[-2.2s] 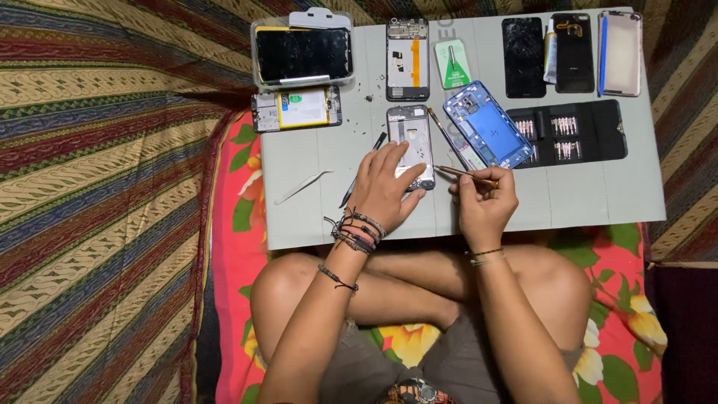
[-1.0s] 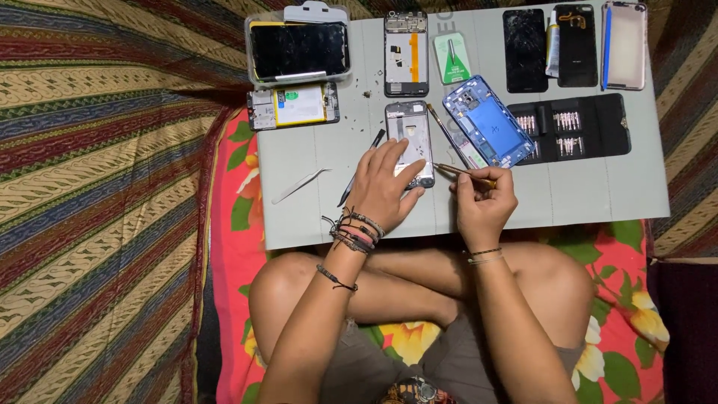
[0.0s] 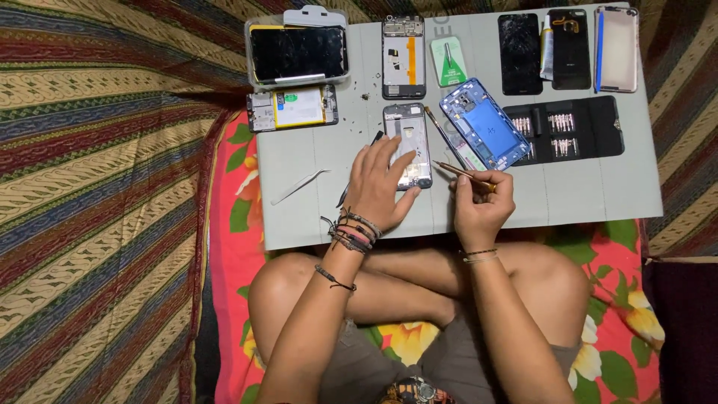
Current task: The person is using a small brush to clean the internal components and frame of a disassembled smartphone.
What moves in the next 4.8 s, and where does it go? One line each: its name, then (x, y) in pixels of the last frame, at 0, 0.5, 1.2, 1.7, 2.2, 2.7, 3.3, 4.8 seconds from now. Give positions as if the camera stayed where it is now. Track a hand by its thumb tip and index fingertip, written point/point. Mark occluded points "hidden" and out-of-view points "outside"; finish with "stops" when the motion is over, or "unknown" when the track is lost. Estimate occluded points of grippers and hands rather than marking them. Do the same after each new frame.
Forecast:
gold precision screwdriver: (466, 175) (466, 176) (463, 176) (461, 178) (460, 179) (456, 172) (437, 151) (461, 177)
left hand: (418, 187)/(413, 156) (374, 168)/(378, 147) (391, 174)/(393, 152) (395, 175)/(397, 151) (376, 169)/(385, 143) (365, 163)/(377, 139) (376, 166)/(378, 140) (420, 192)/(421, 167)
right hand: (465, 176)/(477, 178) (465, 176)/(475, 177) (462, 176)/(473, 178) (460, 176)/(470, 178) (460, 177)/(468, 180) (457, 172)/(462, 173) (432, 157)/(433, 146) (467, 176)/(467, 173)

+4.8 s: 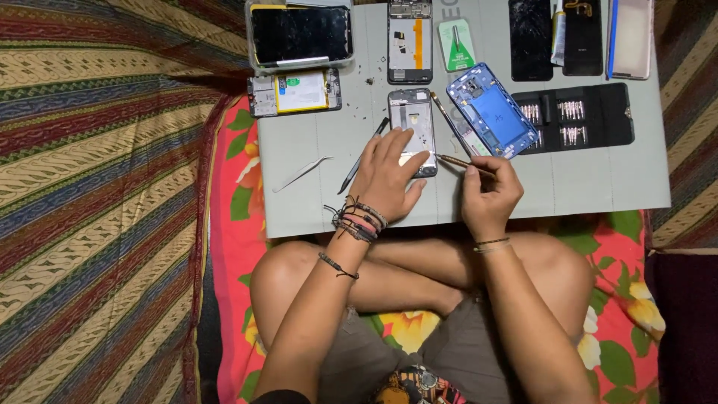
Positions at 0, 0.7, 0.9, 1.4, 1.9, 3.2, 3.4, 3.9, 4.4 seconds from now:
gold precision screwdriver: (467, 166) (466, 165) (466, 168) (467, 166) (468, 167) (448, 180) stops
left hand: (424, 181)/(426, 155) (426, 179)/(426, 153) (427, 179)/(427, 153) (426, 179)/(425, 152) (426, 179)/(425, 152) (394, 171)/(399, 165) stops
right hand: (473, 165)/(474, 162) (473, 165)/(472, 163) (472, 167)/(471, 164) (473, 166)/(472, 163) (475, 166)/(474, 165) (456, 179)/(455, 178) (456, 179)/(455, 178) (458, 178)/(456, 175) (461, 174)/(459, 168)

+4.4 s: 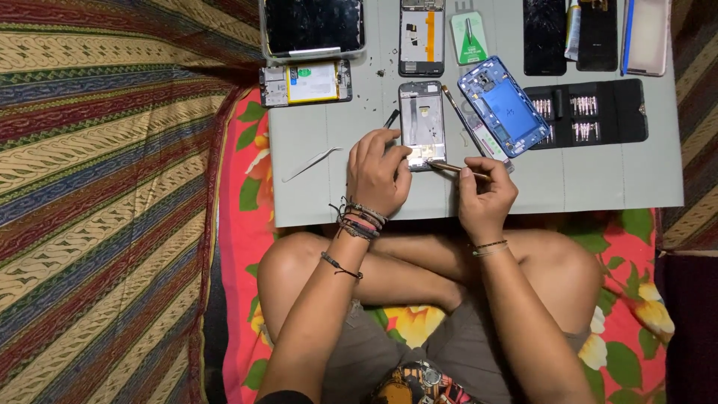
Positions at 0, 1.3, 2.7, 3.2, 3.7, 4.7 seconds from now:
gold precision screwdriver: (460, 169) (447, 159) (426, 156) (425, 155) (428, 157) (479, 135)
right hand: (470, 166)/(469, 161) (453, 154)/(447, 147) (426, 153)/(434, 148) (426, 154)/(435, 147) (432, 157)/(428, 142) (478, 132)/(485, 119)

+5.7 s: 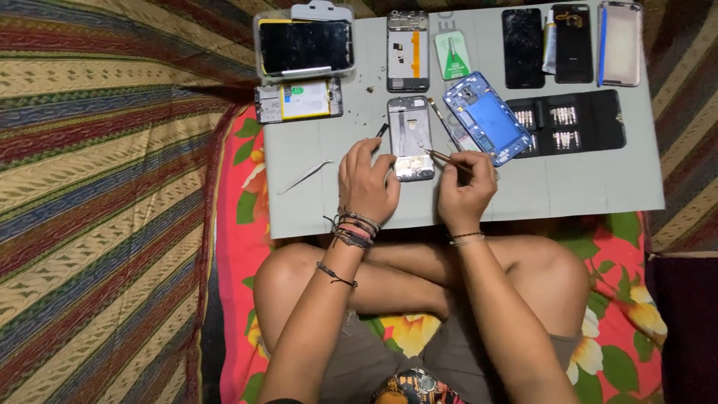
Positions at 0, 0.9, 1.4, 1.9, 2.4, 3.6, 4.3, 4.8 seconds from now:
gold precision screwdriver: (453, 162) (448, 161) (448, 160) (448, 161) (450, 159) (439, 166) stops

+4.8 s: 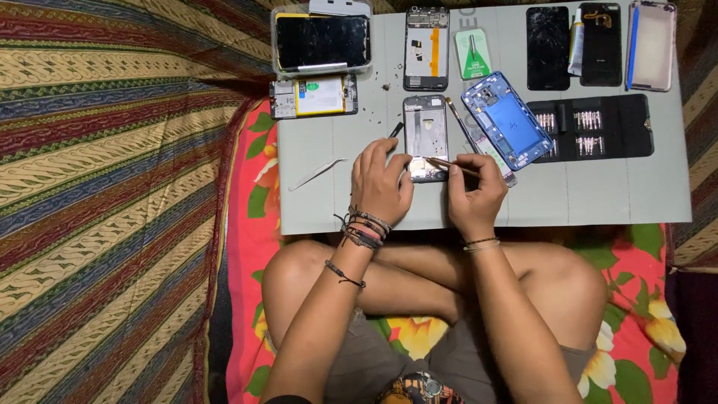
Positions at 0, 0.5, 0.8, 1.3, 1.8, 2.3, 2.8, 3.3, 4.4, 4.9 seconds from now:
gold precision screwdriver: (453, 166) (454, 166) (453, 167) (452, 168) (447, 169) (432, 162) (425, 155) (422, 150) (421, 150) (418, 154)
right hand: (457, 162)/(460, 159) (458, 163)/(460, 160) (457, 163)/(460, 161) (455, 166)/(457, 163) (451, 170)/(449, 167) (438, 163)/(435, 157) (431, 157)/(431, 146) (427, 151)/(425, 137) (425, 150)/(424, 137) (422, 165)/(422, 142)

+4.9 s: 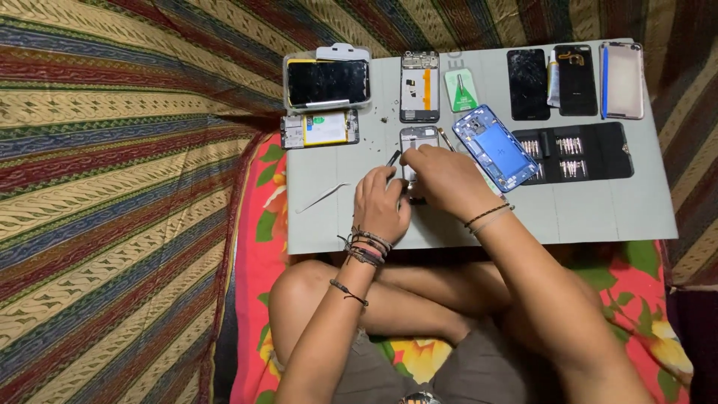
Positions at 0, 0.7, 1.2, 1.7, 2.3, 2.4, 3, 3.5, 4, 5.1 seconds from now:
gold precision screwdriver: (412, 178) (441, 161) (467, 182) (455, 183) (449, 184) (449, 184) (448, 182) (460, 190) (468, 205) (468, 209)
right hand: (416, 188)/(415, 167) (441, 165)/(441, 152) (466, 181)/(467, 176) (457, 186)/(456, 184) (450, 186)/(448, 183) (450, 186)/(448, 182) (450, 186)/(447, 181) (465, 192)/(462, 190) (473, 207)/(470, 205) (473, 210)/(469, 208)

